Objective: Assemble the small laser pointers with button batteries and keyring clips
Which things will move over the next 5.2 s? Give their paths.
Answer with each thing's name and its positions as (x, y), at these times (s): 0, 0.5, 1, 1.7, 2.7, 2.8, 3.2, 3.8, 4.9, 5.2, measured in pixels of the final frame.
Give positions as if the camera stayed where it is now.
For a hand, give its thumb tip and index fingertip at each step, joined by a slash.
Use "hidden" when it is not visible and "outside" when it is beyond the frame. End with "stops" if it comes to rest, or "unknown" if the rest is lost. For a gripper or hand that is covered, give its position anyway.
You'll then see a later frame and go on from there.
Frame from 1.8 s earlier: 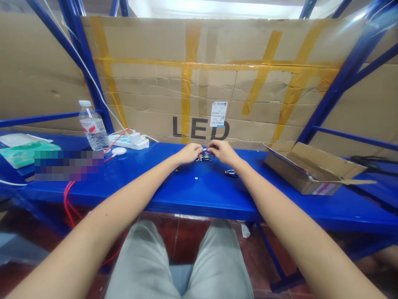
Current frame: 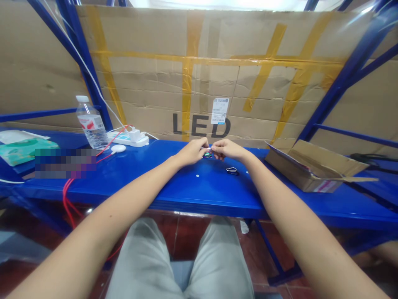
silver laser pointer: (206, 149) (202, 148) (200, 144) (201, 148) (205, 148) (204, 148) (201, 144) (207, 146) stops
metal keyring clip: (231, 169) (231, 168) (213, 167) (213, 152) (212, 150) (212, 150) (213, 151) (213, 153) (215, 157) (216, 157)
left hand: (208, 149)/(207, 150) (205, 147)/(205, 147) (203, 144)/(202, 144) (204, 147)/(204, 147) (205, 149)/(207, 150) (204, 149)/(205, 149) (202, 144)/(201, 140) (209, 138)/(211, 135) (183, 121)/(202, 133) (183, 120)/(201, 132)
right hand: (209, 151)/(216, 154) (230, 169)/(230, 166) (216, 166)/(215, 165) (213, 150)/(215, 149) (211, 150)/(213, 150) (212, 149)/(213, 150) (213, 150)/(210, 146) (208, 148)/(211, 154) stops

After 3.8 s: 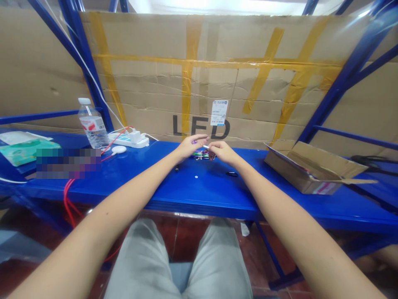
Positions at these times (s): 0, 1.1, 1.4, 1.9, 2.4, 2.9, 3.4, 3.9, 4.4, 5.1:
left hand: (207, 139)/(210, 136) (182, 122)/(201, 134) (183, 122)/(201, 133) (179, 122)/(199, 132) (179, 123)/(198, 132) (179, 123)/(199, 132) (179, 122)/(199, 132) (179, 123)/(199, 133) (180, 123)/(199, 134) (202, 153)/(203, 152)
right hand: (207, 149)/(210, 155) (208, 152)/(211, 156) (208, 151)/(209, 156) (208, 152)/(209, 157) (208, 152)/(210, 156) (208, 152)/(210, 157) (208, 150)/(210, 155) (211, 149)/(211, 154) (208, 150)/(211, 155) (210, 158)/(206, 152)

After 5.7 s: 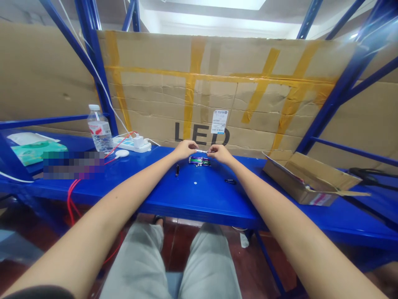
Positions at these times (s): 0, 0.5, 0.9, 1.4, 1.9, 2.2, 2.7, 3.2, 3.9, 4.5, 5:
black laser pointer: (177, 170) (177, 170) (177, 170) (177, 170) (195, 175) (200, 177) (214, 166) (219, 162) (215, 164) stops
left hand: (197, 151)/(199, 150) (193, 154)/(196, 155) (193, 152)/(198, 155) (184, 170)/(176, 167) (197, 173)/(194, 173) (193, 168)/(189, 166) (194, 160)/(194, 160) (196, 164)/(198, 168) (202, 169)/(204, 170) (201, 170)/(206, 171) (204, 173)/(206, 173)
right hand: (208, 155)/(209, 154) (206, 157)/(203, 157) (211, 157)/(204, 157) (214, 154)/(209, 153) (213, 153)/(207, 153) (208, 153)/(209, 158) (212, 168)/(214, 169) (218, 163)/(221, 164) (217, 171)/(215, 169) stops

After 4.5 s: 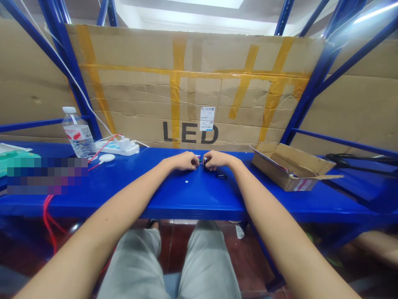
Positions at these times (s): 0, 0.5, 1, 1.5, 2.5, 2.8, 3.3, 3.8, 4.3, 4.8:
left hand: (192, 169)/(197, 169) (195, 171)/(197, 171) (203, 159)/(205, 160) (205, 157)/(207, 158) (204, 158)/(205, 160) (198, 153)/(202, 153) (192, 167)/(190, 167) (194, 169)/(195, 170) (202, 157)/(205, 156) (203, 158)/(206, 157)
right hand: (207, 169)/(204, 166) (208, 168)/(205, 166) (209, 168)/(202, 164) (207, 163)/(201, 160) (206, 160)/(204, 156) (207, 160)/(204, 156) (207, 163)/(204, 159) stops

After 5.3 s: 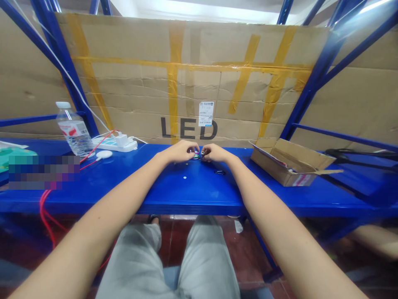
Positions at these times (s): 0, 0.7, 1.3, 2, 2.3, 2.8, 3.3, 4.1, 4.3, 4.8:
black laser pointer: (203, 154) (203, 153) (201, 155) (197, 161) (198, 161) (198, 160) (198, 159) (175, 134) (176, 137) (192, 144)
left hand: (193, 154)/(199, 153) (198, 155)/(203, 152) (184, 165)/(189, 164) (183, 164)/(186, 165) (184, 165)/(185, 165) (199, 156)/(200, 155) (198, 159)/(200, 155) (176, 129)/(177, 125) (179, 131)/(179, 128) (197, 146)/(197, 145)
right hand: (204, 160)/(202, 156) (205, 160)/(201, 156) (202, 161)/(203, 159) (201, 165)/(196, 165) (200, 166)/(197, 163) (200, 165)/(199, 161) (200, 166)/(198, 162) (180, 164)/(176, 166) (189, 159)/(185, 156) (195, 145)/(196, 143)

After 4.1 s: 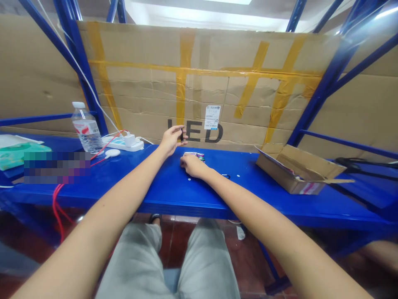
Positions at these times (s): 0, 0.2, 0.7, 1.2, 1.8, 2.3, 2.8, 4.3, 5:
black laser pointer: (182, 136) (182, 139) (197, 146) (198, 147) (200, 150) (202, 152) (202, 154) (203, 151) (199, 152)
left hand: (183, 131)/(184, 127) (185, 133)/(185, 130) (202, 149)/(202, 147) (202, 151)/(202, 149) (201, 149)/(204, 152) (203, 154)/(203, 157) stops
right hand: (185, 165)/(181, 168) (194, 161)/(190, 158) (201, 148)/(202, 145) (203, 149)/(202, 148) (201, 151)/(204, 153) (202, 154)/(208, 158) (204, 156)/(208, 159) (207, 156)/(211, 157) (228, 179)/(225, 175)

